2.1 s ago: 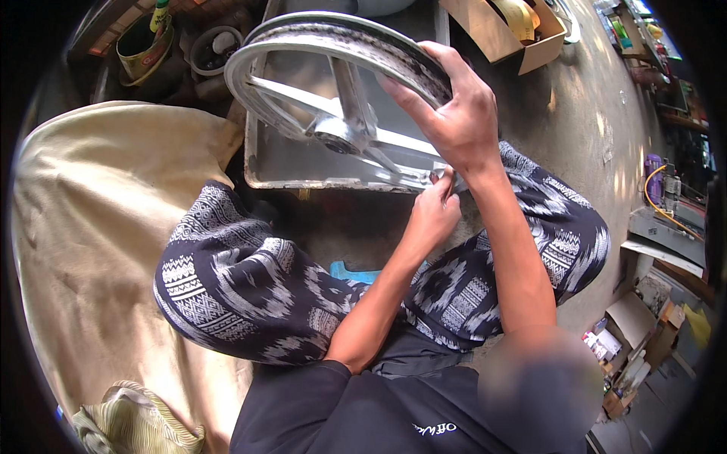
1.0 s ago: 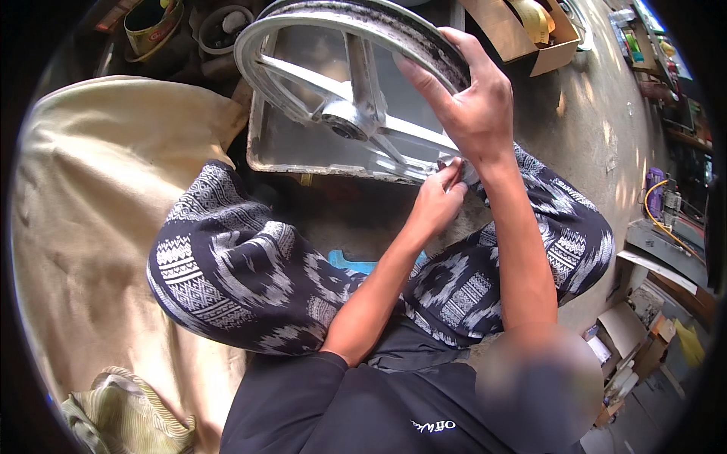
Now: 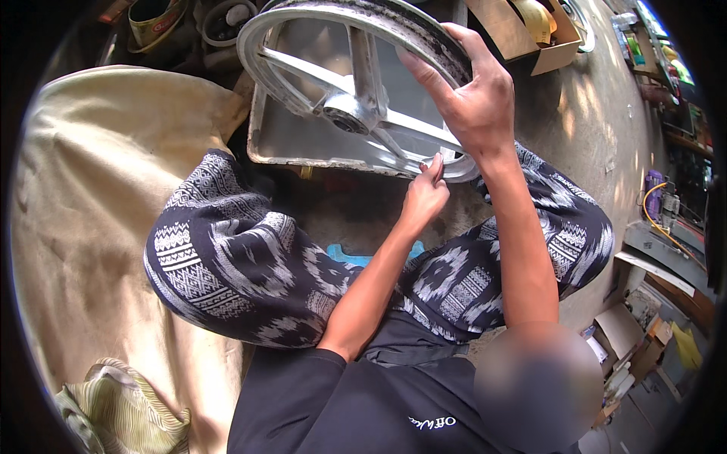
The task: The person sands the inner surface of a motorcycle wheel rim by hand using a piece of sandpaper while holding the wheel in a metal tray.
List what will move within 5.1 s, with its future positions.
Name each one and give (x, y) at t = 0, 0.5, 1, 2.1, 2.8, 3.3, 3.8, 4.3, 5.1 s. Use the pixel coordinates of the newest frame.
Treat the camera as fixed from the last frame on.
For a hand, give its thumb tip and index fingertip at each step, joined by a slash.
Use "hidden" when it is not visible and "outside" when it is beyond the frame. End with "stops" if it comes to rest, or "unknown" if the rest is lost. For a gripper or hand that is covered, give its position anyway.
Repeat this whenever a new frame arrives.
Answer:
silver motorcycle wheel rim: (359, 91) (357, 88) (361, 88) (348, 88) (336, 86) (341, 85) (341, 90) (340, 87) (349, 86)
small piece of sandpaper: (431, 165) (426, 162) (437, 173) (425, 172) (428, 169) (439, 165) (427, 172) (430, 169) (399, 157)
left hand: (437, 181)/(436, 152) (436, 183)/(434, 156) (449, 191)/(444, 165) (437, 187)/(433, 170) (438, 183)/(435, 169) (446, 184)/(440, 167) (442, 185)/(435, 168) (444, 187)/(441, 167) (412, 171)/(409, 154)
right hand: (399, 63)/(435, 30) (391, 65)/(430, 30) (395, 57)/(432, 27) (379, 46)/(421, 18) (357, 35)/(403, 7) (364, 35)/(407, 8) (368, 43)/(413, 15) (375, 42)/(420, 16) (377, 43)/(419, 16)

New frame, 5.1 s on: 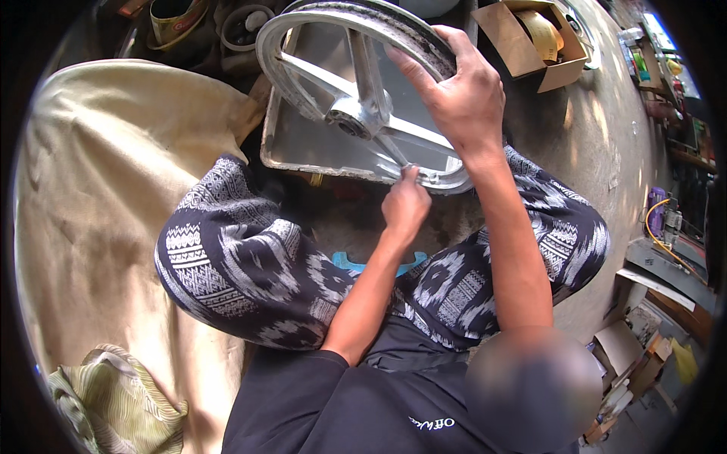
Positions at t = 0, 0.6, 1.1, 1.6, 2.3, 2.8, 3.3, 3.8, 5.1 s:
silver motorcycle wheel rim: (362, 100) (381, 94) (400, 96) (408, 101) (389, 96) (387, 96) (384, 99) (378, 95) (386, 91)
right hand: (390, 60)/(430, 35) (396, 57)/(433, 34) (405, 67)/(438, 45) (413, 69)/(443, 48) (414, 70)/(447, 46) (414, 70)/(446, 46) (408, 80)/(441, 52) (407, 75)/(442, 49) (411, 71)/(442, 49)

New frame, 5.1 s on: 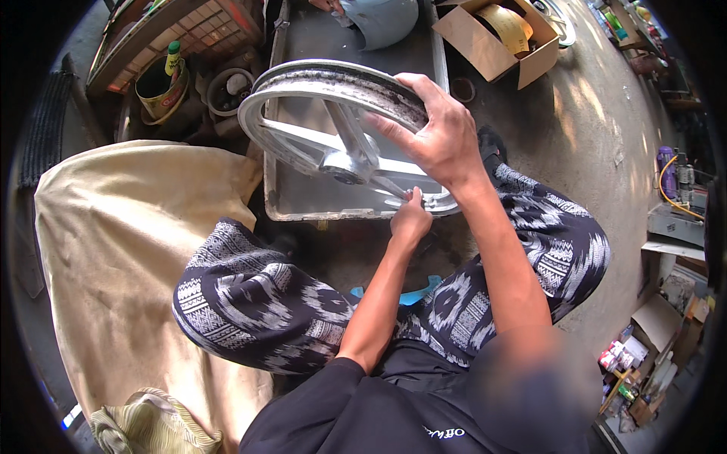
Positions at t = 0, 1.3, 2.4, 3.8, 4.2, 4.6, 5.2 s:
small piece of sandpaper: (410, 194) (410, 192) (409, 193) (413, 204) (407, 194) (390, 208) (392, 203)
left hand: (420, 213)/(413, 187) (420, 214)/(416, 188) (421, 214)/(416, 190) (422, 217)/(416, 192) (418, 214)/(413, 188) (396, 217)/(394, 201) (360, 173)/(357, 156)
right hand: (366, 122)/(395, 86) (365, 126)/(389, 84) (366, 126)/(392, 86) (371, 133)/(394, 91) (366, 130)/(390, 89) (367, 123)/(392, 85) (352, 124)/(377, 80)

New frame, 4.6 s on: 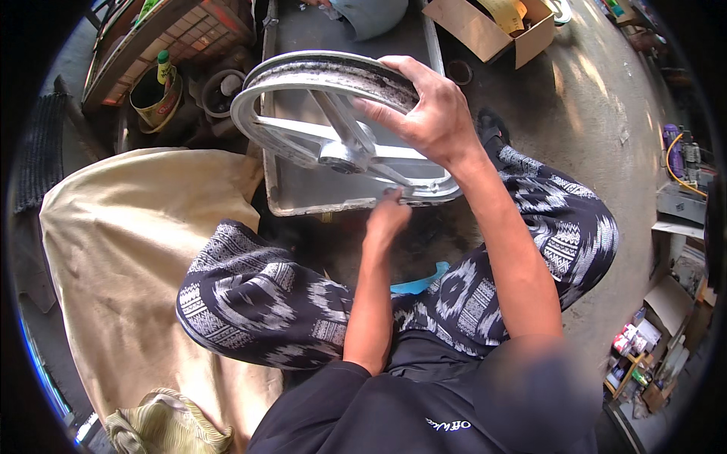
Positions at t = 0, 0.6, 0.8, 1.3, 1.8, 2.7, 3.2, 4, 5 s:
silver motorcycle wheel rim: (346, 135) (345, 136) (360, 134) (345, 137) (333, 147) (329, 148) (332, 145) (332, 149) (340, 143)
small piece of sandpaper: (393, 194) (395, 189) (396, 187) (398, 182) (436, 185) (441, 185) (437, 185) (438, 193) (447, 197)
left hand: (400, 203)/(397, 186) (361, 161)/(357, 144) (373, 155)/(375, 155) (404, 185)/(402, 174) (446, 191)/(443, 174) (449, 193)/(443, 174) (452, 198)/(446, 175) (449, 203)/(443, 187) (452, 209)/(450, 195)
right hand: (356, 110)/(380, 70) (340, 112)/(364, 66) (357, 110)/(380, 68) (353, 106)/(376, 68) (372, 115)/(390, 79) (350, 122)/(375, 78) (363, 114)/(388, 74) (356, 123)/(379, 79) (362, 113)/(388, 75)

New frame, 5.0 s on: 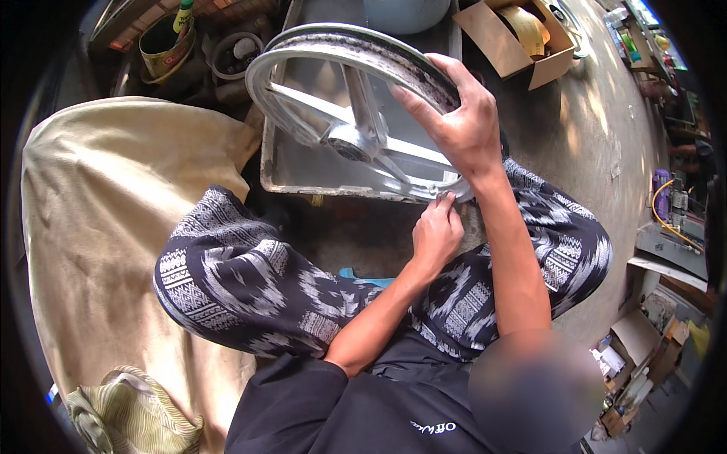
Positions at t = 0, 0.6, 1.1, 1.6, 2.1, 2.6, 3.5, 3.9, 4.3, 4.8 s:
silver motorcycle wheel rim: (358, 120) (350, 123) (348, 122) (354, 117) (352, 118) (342, 121) (346, 120) (346, 119) (353, 118) (357, 118)
small piece of sandpaper: (443, 196) (440, 197) (431, 196) (434, 185) (446, 180) (434, 185) (434, 182) (438, 186) (446, 179) (388, 174)
left hand: (446, 209)/(445, 195) (445, 210)/(443, 195) (442, 210)/(438, 197) (445, 201)/(440, 180) (449, 196)/(449, 178) (443, 193)/(445, 178) (443, 197)/(438, 180) (445, 199)/(446, 179) (454, 194)/(455, 176) (399, 193)/(394, 172)

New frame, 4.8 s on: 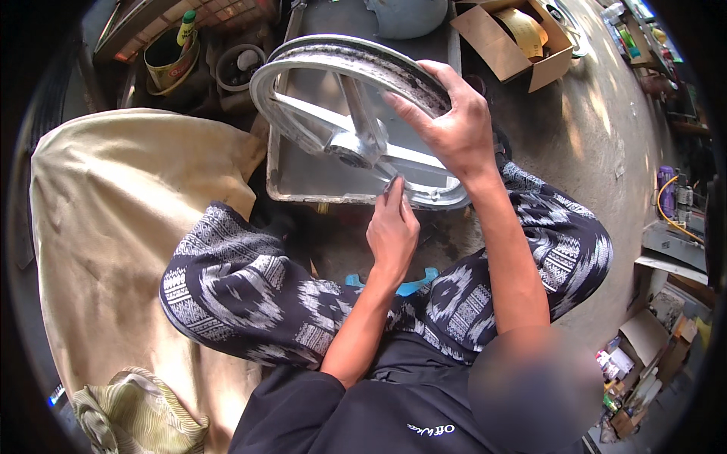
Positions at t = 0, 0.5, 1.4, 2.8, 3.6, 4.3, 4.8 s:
small piece of sandpaper: (393, 182) (382, 168) (385, 173) (383, 170) (377, 168) (416, 181) (398, 175)
left hand: (404, 199)/(399, 179) (395, 179)/(393, 159) (393, 186)/(392, 168) (394, 186)/(388, 163) (391, 184)/(385, 160) (430, 193)/(427, 172) (411, 187)/(405, 165)
right hand: (386, 101)/(416, 70) (367, 109)/(400, 72) (377, 112)/(408, 77) (380, 111)/(414, 75) (377, 111)/(410, 75) (380, 105)/(414, 73) (374, 109)/(408, 73)

